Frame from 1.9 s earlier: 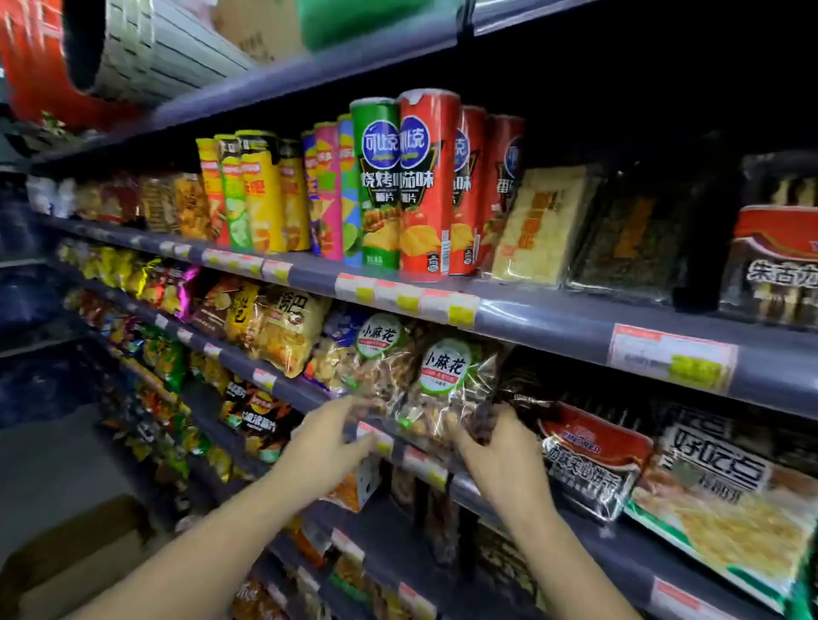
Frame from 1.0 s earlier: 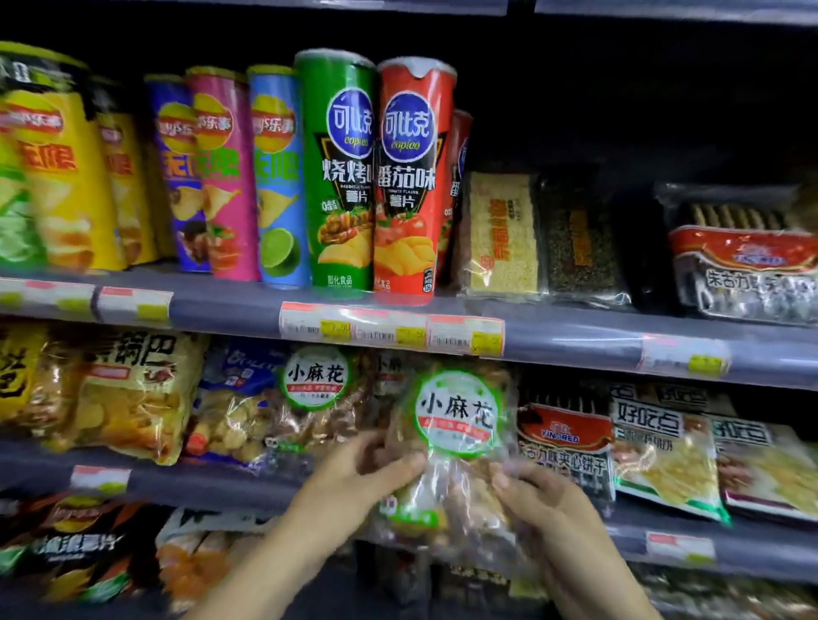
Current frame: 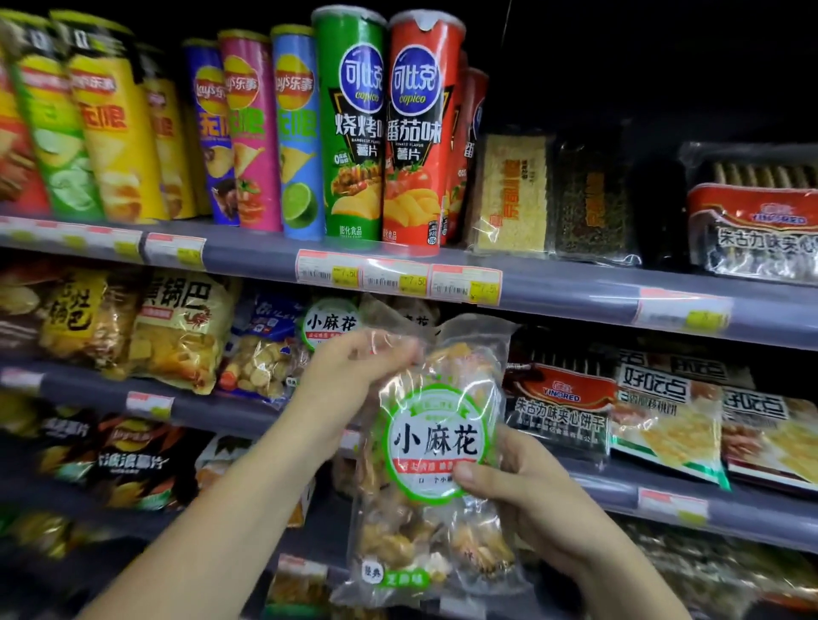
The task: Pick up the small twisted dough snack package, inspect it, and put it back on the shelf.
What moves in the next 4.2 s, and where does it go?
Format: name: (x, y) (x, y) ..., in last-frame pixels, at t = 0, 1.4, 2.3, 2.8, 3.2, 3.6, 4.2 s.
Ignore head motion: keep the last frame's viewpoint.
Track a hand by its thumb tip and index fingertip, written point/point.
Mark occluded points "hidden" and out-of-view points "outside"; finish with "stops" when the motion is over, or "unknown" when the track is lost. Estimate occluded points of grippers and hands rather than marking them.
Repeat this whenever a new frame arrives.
clear bag of twisted dough snacks: (432, 460) (437, 368) stops
clear bag of twisted dough snacks: (326, 332) (326, 332) (331, 349) (307, 359) (285, 391) (285, 402) (297, 453)
left hand: (420, 346)/(416, 352) (434, 391)/(409, 338) (316, 356)/(298, 336) (287, 351)/(288, 335) (204, 411)/(262, 357) (239, 312)/(259, 310) (232, 321)/(239, 355)
right hand: (450, 481)/(436, 442) (454, 364)/(483, 335) (325, 366)/(360, 351) (321, 358)/(359, 344) (293, 398)/(305, 381) (288, 392)/(305, 379) (281, 455)/(293, 425)

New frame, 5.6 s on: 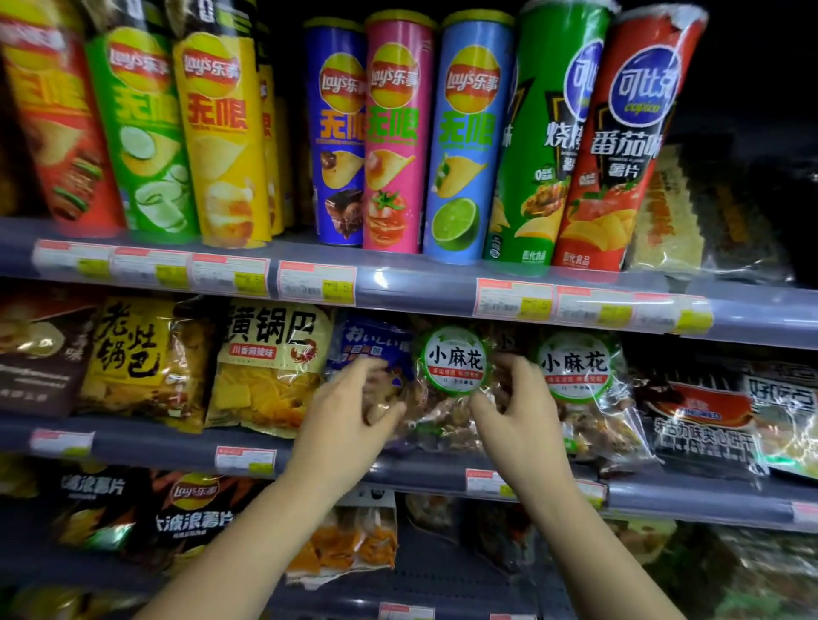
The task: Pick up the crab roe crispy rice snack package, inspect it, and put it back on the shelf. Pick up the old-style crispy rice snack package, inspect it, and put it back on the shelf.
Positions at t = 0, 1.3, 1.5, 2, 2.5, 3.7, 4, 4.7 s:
pale yellow crab roe crispy rice bag: (268, 366) (314, 436) (307, 461) (210, 490) (214, 513) (278, 367) (283, 371) (283, 371)
left hand: (404, 406)/(386, 360) (234, 494)/(257, 432) (233, 507)/(254, 459) (166, 373)/(175, 369) (94, 346)/(160, 356) (256, 379)/(240, 330) (174, 372)/(167, 326) (98, 351)/(108, 338)
right hand: (471, 394)/(479, 365) (318, 452)/(322, 430) (309, 486)/(318, 444) (228, 402)/(251, 398) (240, 411)/(248, 412) (278, 380)/(322, 353) (287, 381)/(339, 355) (133, 351)/(199, 357)

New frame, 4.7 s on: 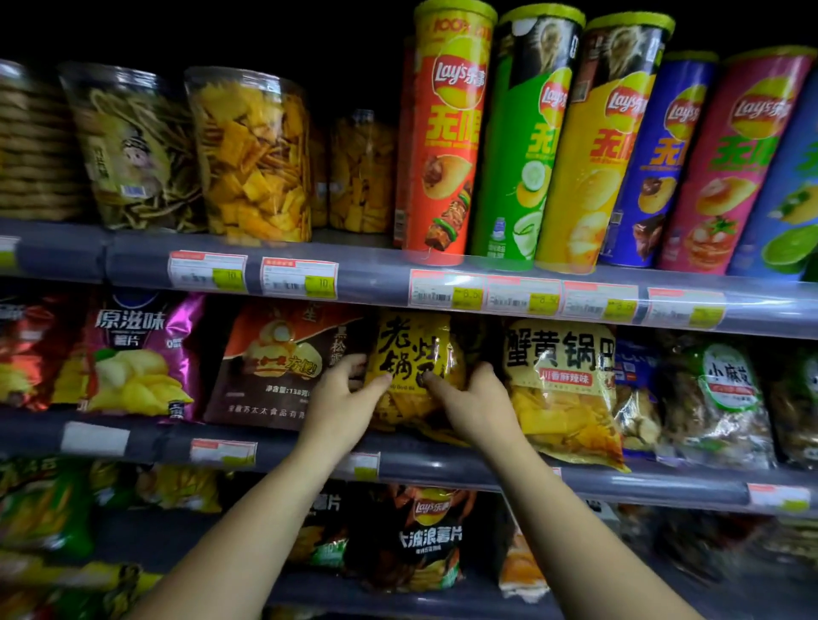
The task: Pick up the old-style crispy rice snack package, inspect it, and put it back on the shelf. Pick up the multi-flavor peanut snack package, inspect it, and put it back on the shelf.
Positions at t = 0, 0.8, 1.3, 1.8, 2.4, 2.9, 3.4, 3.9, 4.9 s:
yellow old-style crispy rice bag: (414, 371) (439, 430) (449, 490) (488, 535) (426, 405) (423, 373) (433, 376) stops
orange and brown peanut bag: (284, 364) (284, 364) (284, 364) (284, 364) (284, 364) (284, 364) (284, 364) (281, 371) (319, 472)
left hand: (387, 373)/(376, 359) (437, 473)/(421, 423) (407, 392)/(398, 385) (361, 394)/(396, 427) (406, 436)/(378, 389) (413, 383)/(383, 357) (282, 366)/(268, 336) (266, 375)/(243, 344) (260, 534)/(270, 485)
right hand: (424, 372)/(460, 376) (484, 435)/(467, 420) (490, 506)/(453, 449) (544, 557)/(481, 481) (460, 388)/(479, 375) (452, 397)/(441, 373) (362, 376)/(361, 351) (295, 351)/(304, 358) (343, 471)/(339, 449)

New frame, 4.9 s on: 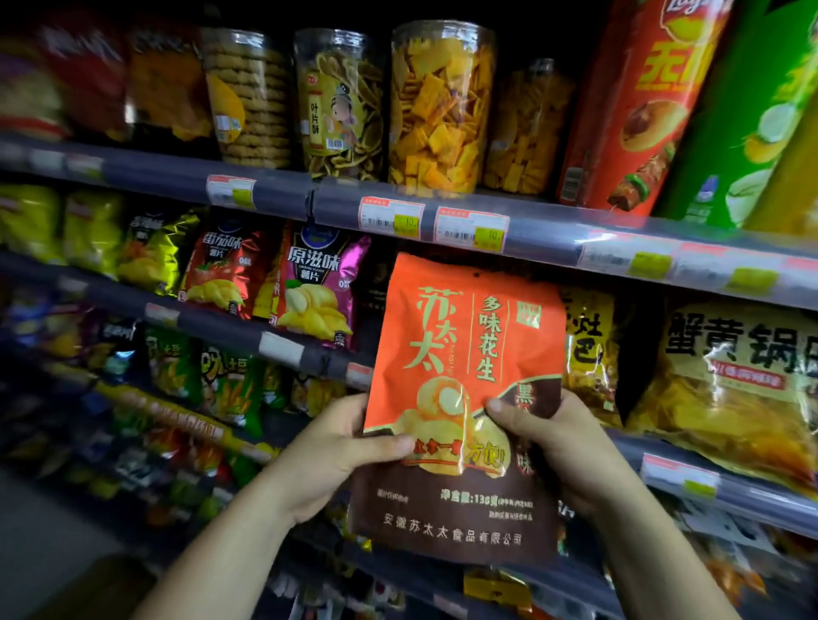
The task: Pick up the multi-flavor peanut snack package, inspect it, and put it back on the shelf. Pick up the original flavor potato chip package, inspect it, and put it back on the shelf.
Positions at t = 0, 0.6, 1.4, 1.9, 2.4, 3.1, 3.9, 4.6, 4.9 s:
orange and brown peanut bag: (463, 409) (453, 470) (450, 501) (409, 399) (415, 332) (442, 317) (453, 323) stops
pink original flavor chip bag: (317, 284) (317, 284) (317, 284) (317, 284) (317, 284) (317, 284) (321, 285) (259, 321) (243, 324)
left hand: (417, 443)/(422, 408) (372, 393)/(397, 395) (320, 352)/(356, 357) (378, 410)/(390, 400) (388, 344)/(358, 280) (417, 314)/(414, 275) (304, 299)/(285, 280) (204, 329)/(243, 317) (197, 282)/(213, 261)
right hand: (490, 411)/(483, 393) (496, 461)/(477, 450) (503, 436)/(472, 442) (438, 462)/(448, 401) (445, 365)/(461, 320) (462, 349)/(506, 299) (319, 293)/(345, 286) (263, 323)/(277, 316) (256, 335)/(260, 318)

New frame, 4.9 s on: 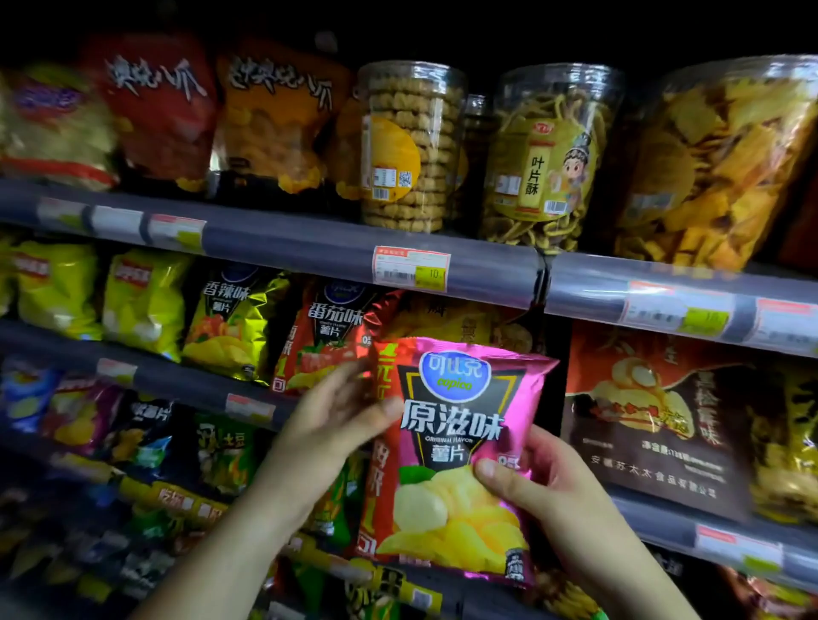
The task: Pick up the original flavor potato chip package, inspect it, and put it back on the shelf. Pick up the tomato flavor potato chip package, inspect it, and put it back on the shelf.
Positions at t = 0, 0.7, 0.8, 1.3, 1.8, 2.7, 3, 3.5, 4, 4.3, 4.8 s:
pink original flavor chip bag: (450, 458) (518, 479) (521, 471) (476, 364) (498, 382) stops
red tomato flavor chip bag: (332, 332) (332, 332) (332, 332) (332, 332) (332, 332) (326, 359) (321, 408) (350, 431) (294, 412) (261, 402) (313, 338)
left hand: (415, 414)/(395, 366) (369, 333)/(399, 364) (376, 331)/(411, 353) (475, 387)/(444, 349) (390, 359)/(375, 336) (308, 368)/(295, 333) (300, 431)/(296, 402) (291, 402)/(293, 390) (249, 334)/(247, 340) (195, 303)/(202, 329) (279, 334)/(280, 301)
right hand: (480, 477)/(467, 444) (547, 503)/(534, 454) (556, 492)/(542, 449) (499, 378)/(525, 349) (510, 390)/(540, 359) (315, 377)/(354, 348) (330, 421)/(348, 389) (371, 436)/(357, 407) (299, 381)/(303, 355) (276, 360)/(278, 350) (319, 290)/(351, 284)

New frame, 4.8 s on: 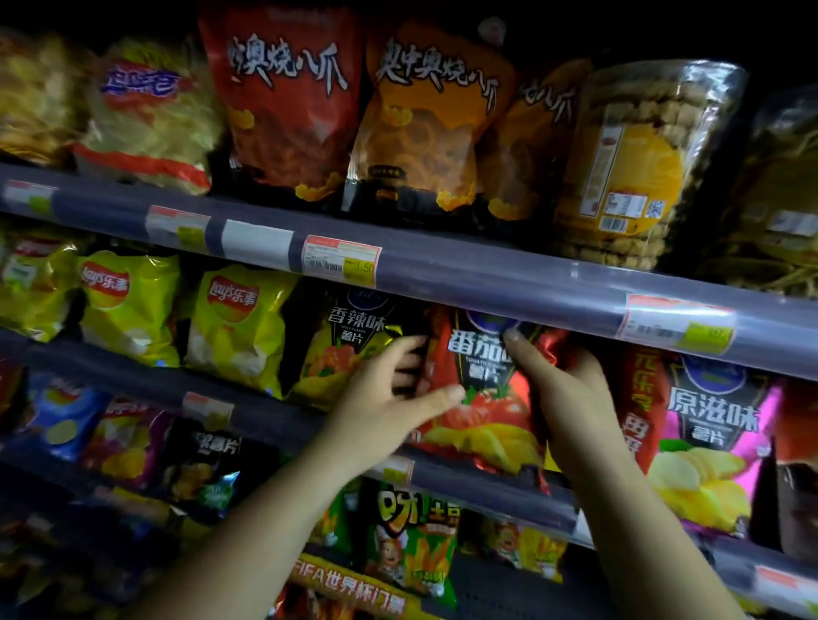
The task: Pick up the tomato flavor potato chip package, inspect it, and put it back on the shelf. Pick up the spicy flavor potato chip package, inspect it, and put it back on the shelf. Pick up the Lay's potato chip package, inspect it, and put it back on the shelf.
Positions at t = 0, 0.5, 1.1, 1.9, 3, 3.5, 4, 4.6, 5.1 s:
gold spicy flavor chip bag: (345, 348) (345, 348) (356, 351) (360, 390) (370, 507) (342, 374) (355, 356) (337, 355) (337, 355)
yellow Lay's chip bag: (239, 329) (239, 329) (239, 329) (239, 329) (239, 329) (239, 329) (239, 329) (249, 322) (207, 373)
left hand: (453, 387)/(432, 340) (462, 391)/(444, 356) (343, 357)/(319, 335) (319, 422)/(328, 387) (269, 385)/(293, 392) (320, 395)/(306, 352) (341, 361)/(333, 338) (230, 321)/(204, 293) (172, 362)/(190, 343)
right hand: (503, 335)/(519, 323) (506, 376)/(554, 350) (362, 363)/(402, 337) (370, 416)/(373, 397) (382, 456)/(366, 432) (351, 327)/(374, 329) (366, 362)/(394, 331) (228, 322)/(270, 318) (201, 366)/(224, 356)

